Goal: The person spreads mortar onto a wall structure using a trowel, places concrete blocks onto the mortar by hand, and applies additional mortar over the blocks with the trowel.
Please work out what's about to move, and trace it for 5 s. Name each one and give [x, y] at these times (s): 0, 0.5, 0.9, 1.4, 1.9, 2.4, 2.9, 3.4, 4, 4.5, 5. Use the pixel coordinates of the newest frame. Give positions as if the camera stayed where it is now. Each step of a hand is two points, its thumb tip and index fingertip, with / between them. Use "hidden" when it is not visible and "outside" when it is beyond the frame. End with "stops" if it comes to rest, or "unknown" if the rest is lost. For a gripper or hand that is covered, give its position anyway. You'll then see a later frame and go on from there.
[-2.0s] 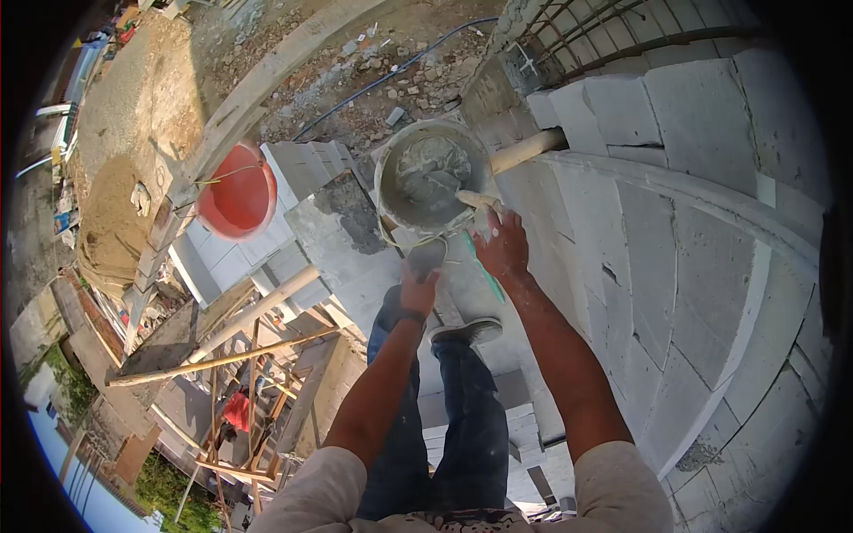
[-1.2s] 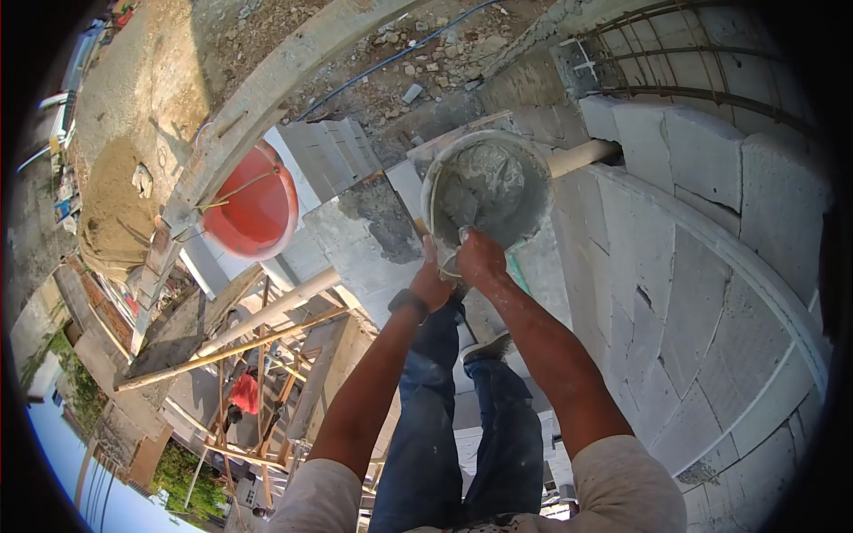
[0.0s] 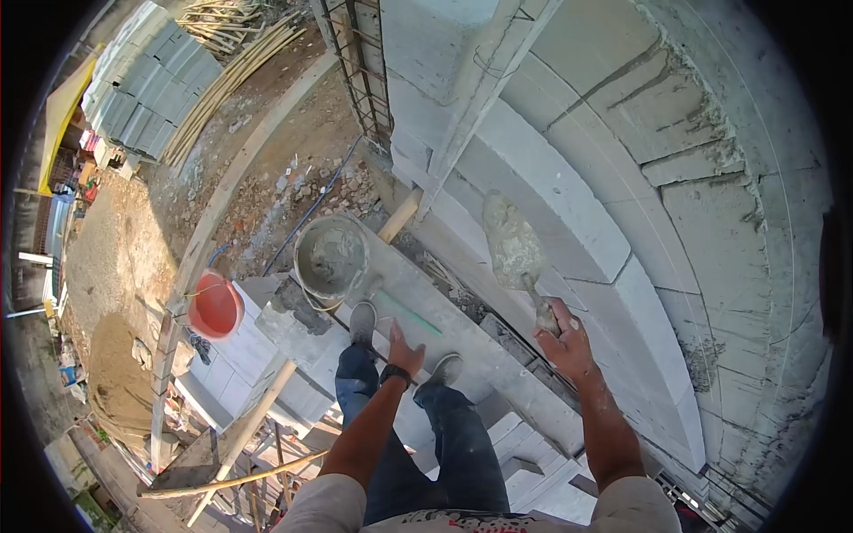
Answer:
steel trowel with wooden handle: [520, 260] [539, 156] [589, 209] [436, 286] [341, 269] hidden hidden hidden hidden hidden hidden
left hand: [423, 346]/[392, 319] [412, 369]/[389, 337] [354, 333]/[333, 311] [370, 345]/[354, 326] [304, 286]/[300, 276] [483, 111]/[458, 61] [509, 93]/[484, 54] [513, 83]/[490, 44] [513, 76]/[494, 43] [517, 72]/[494, 38] [509, 77]/[476, 27]
right hand: [537, 331]/[544, 301] [563, 223]/[571, 193] [593, 267]/[604, 237] [419, 312]/[431, 291] [334, 284]/[336, 275] [521, 151]/[519, 139] [538, 84]/[523, 79] [538, 80]/[528, 72] [542, 79]/[530, 74] [549, 78]/[536, 72] [543, 91]/[532, 79]

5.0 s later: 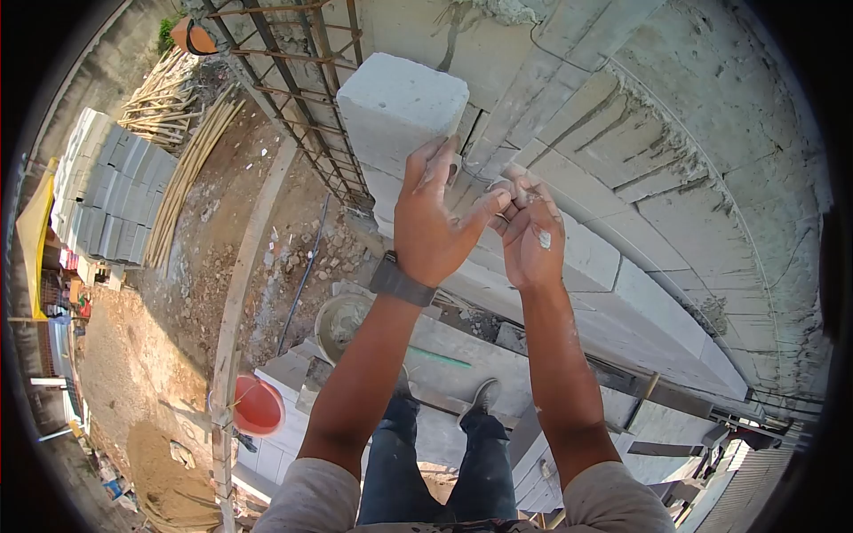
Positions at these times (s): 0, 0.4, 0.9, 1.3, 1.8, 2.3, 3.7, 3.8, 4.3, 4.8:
steel trowel with wooden handle: hidden [379, 348] [379, 348] [376, 338] [373, 348] [378, 351] [378, 355] [387, 357] [562, 267] [517, 200]
left hand: [498, 195]/[454, 141] [398, 368]/[370, 347] [360, 381]/[342, 377] [346, 369]/[320, 366] [351, 361]/[338, 353] [349, 375]/[338, 367] [361, 379]/[338, 372] [364, 378]/[339, 374] [421, 382]/[393, 371] [437, 397]/[416, 382]
right hand: [526, 188]/[511, 172] [449, 380]/[448, 380] [374, 350]/[382, 343] [371, 349]/[372, 339] [368, 363]/[371, 353] [390, 367]/[390, 352] [398, 366]/[398, 354] [405, 373]/[402, 361] [576, 337]/[582, 321] [547, 252]/[553, 224]

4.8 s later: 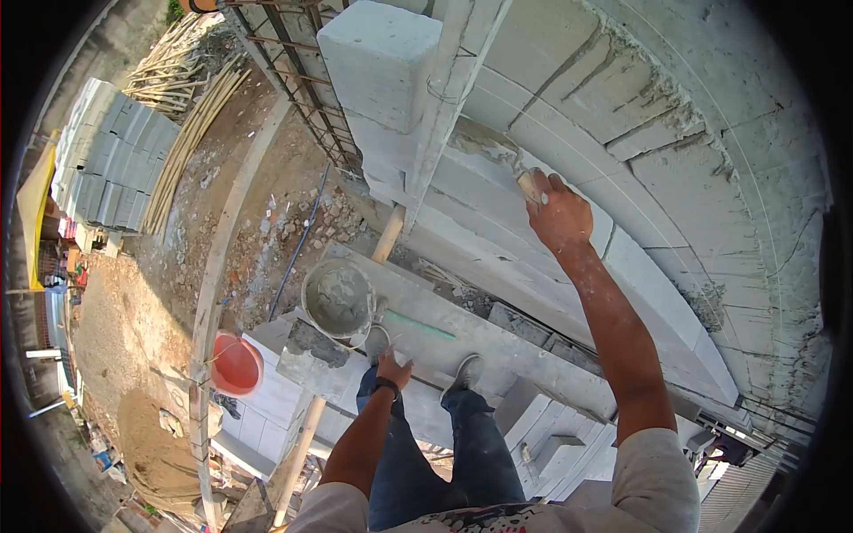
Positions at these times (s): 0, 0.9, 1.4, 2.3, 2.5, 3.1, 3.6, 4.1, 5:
steel trowel with wooden handle: [504, 155] [501, 164] [554, 195] [568, 216] [530, 194] [496, 150] [559, 217] [528, 277] [574, 220]
left hand: [413, 362]/[392, 344] [392, 370]/[377, 361] [420, 366]/[404, 354] [398, 373]/[383, 362] [401, 369]/[386, 357] [341, 356]/[330, 340] [356, 337]/[343, 320] [339, 333]/[327, 316] [343, 353]/[328, 339]
right hand: [531, 203]/[537, 174] [533, 203]/[537, 198] [593, 230]/[581, 232] [586, 257]/[595, 255] [538, 250]/[543, 251] [484, 196]/[494, 192] [534, 259]/[544, 263] [509, 323]/[510, 322] [554, 275]/[566, 261]

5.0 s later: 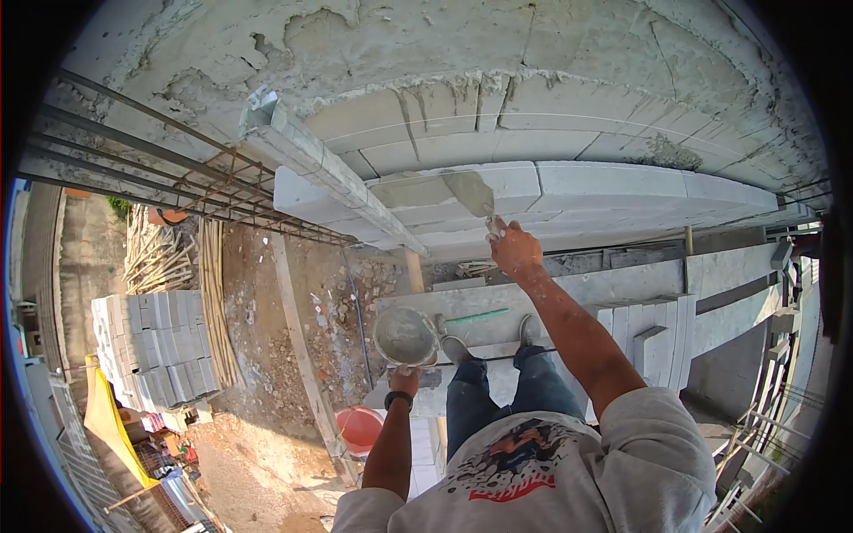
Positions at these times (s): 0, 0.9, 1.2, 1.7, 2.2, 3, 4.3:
steel trowel with wooden handle: [478, 201] [438, 196] [431, 185] [462, 204] [439, 217] [536, 203] [413, 327]
left hand: [419, 366]/[406, 364] [433, 358]/[420, 355] [401, 395]/[389, 395] [433, 384]/[426, 380] [433, 372]/[420, 367] [446, 365]/[432, 359] [449, 364]/[440, 367]
right hand: [492, 240]/[497, 224] [455, 201]/[465, 213] [452, 181]/[448, 180] [489, 223]/[488, 218] [452, 248]/[463, 243] [541, 232]/[550, 229] [435, 330]/[431, 322]

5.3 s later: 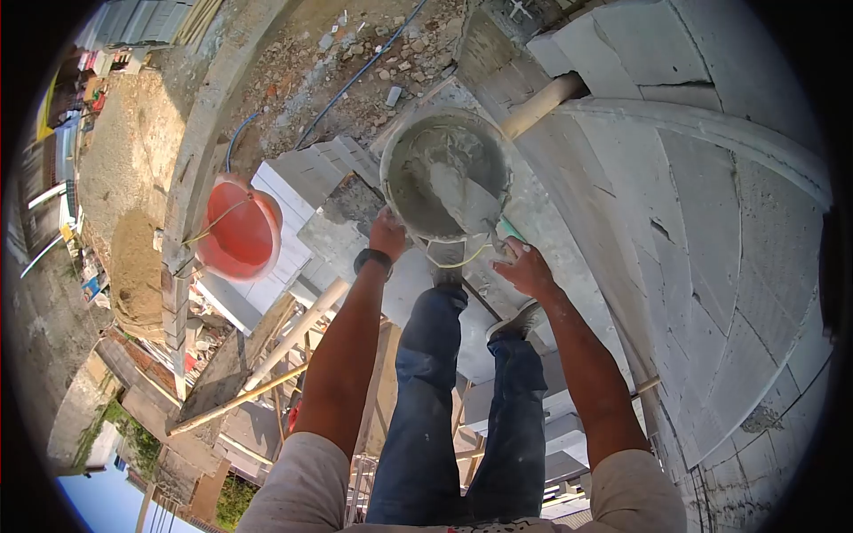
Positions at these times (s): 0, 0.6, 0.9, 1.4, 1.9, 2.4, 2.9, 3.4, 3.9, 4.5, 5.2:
steel trowel with wooden handle: [473, 211] [511, 262] [717, 394] [772, 406] [796, 375] [777, 398] [783, 419] [784, 427] [746, 410] [786, 421] [751, 443]
left hand: [400, 224]/[400, 204] [435, 303]/[412, 267] [482, 370]/[460, 333] [544, 408]/[524, 375] [557, 421]/[548, 390] [561, 427]/[547, 398] [567, 414]/[555, 397] [574, 364]/[571, 333] [553, 401]/[570, 373] [616, 428]/[616, 399] [615, 433]/[604, 404]
right hand: [498, 267]/[505, 242] [534, 346]/[533, 307] [682, 456]/[688, 429] [748, 435]/[756, 429] [775, 405]/[780, 396] [758, 428]/[761, 424] [751, 449]/[754, 442] [765, 449]/[760, 438] [734, 416]/[730, 410] [766, 445]/[763, 430] [743, 452]/[736, 447]

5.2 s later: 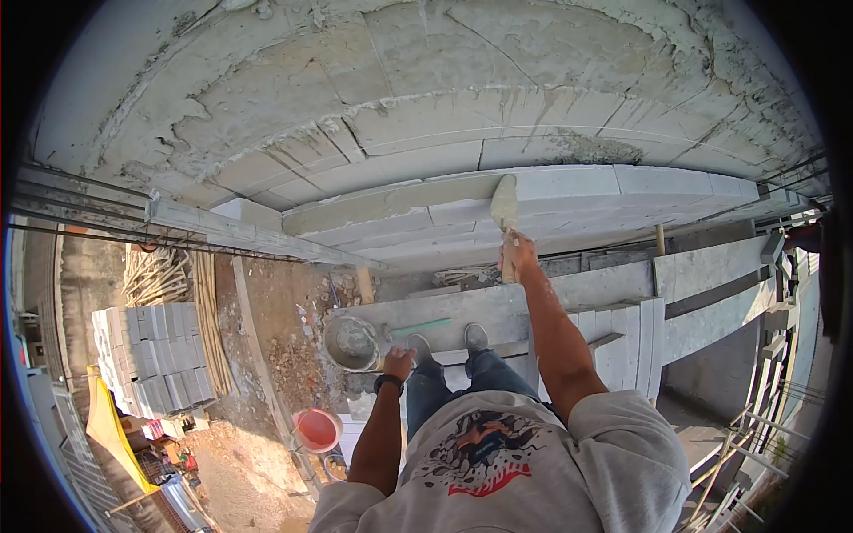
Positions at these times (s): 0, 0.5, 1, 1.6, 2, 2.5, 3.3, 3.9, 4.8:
steel trowel with wooden handle: [507, 216] [408, 239] [316, 284] [261, 275] [261, 265] [243, 269] [274, 264] [257, 282] [245, 301]
left hand: [412, 349]/[403, 346] [413, 358]/[406, 357] [355, 373]/[350, 371] [330, 387]/[330, 387] [328, 377]/[324, 374] [324, 371]/[323, 368] [325, 391]/[325, 386] [325, 369]/[324, 366] [223, 248]/[215, 223]
right hand: [507, 228]/[500, 238] [420, 244]/[408, 261] [339, 300]/[329, 312] [264, 287]/[264, 288] [265, 273]/[262, 275] [247, 283]/[246, 285] [293, 286]/[297, 269] [253, 327]/[263, 310] [238, 310]/[250, 289]

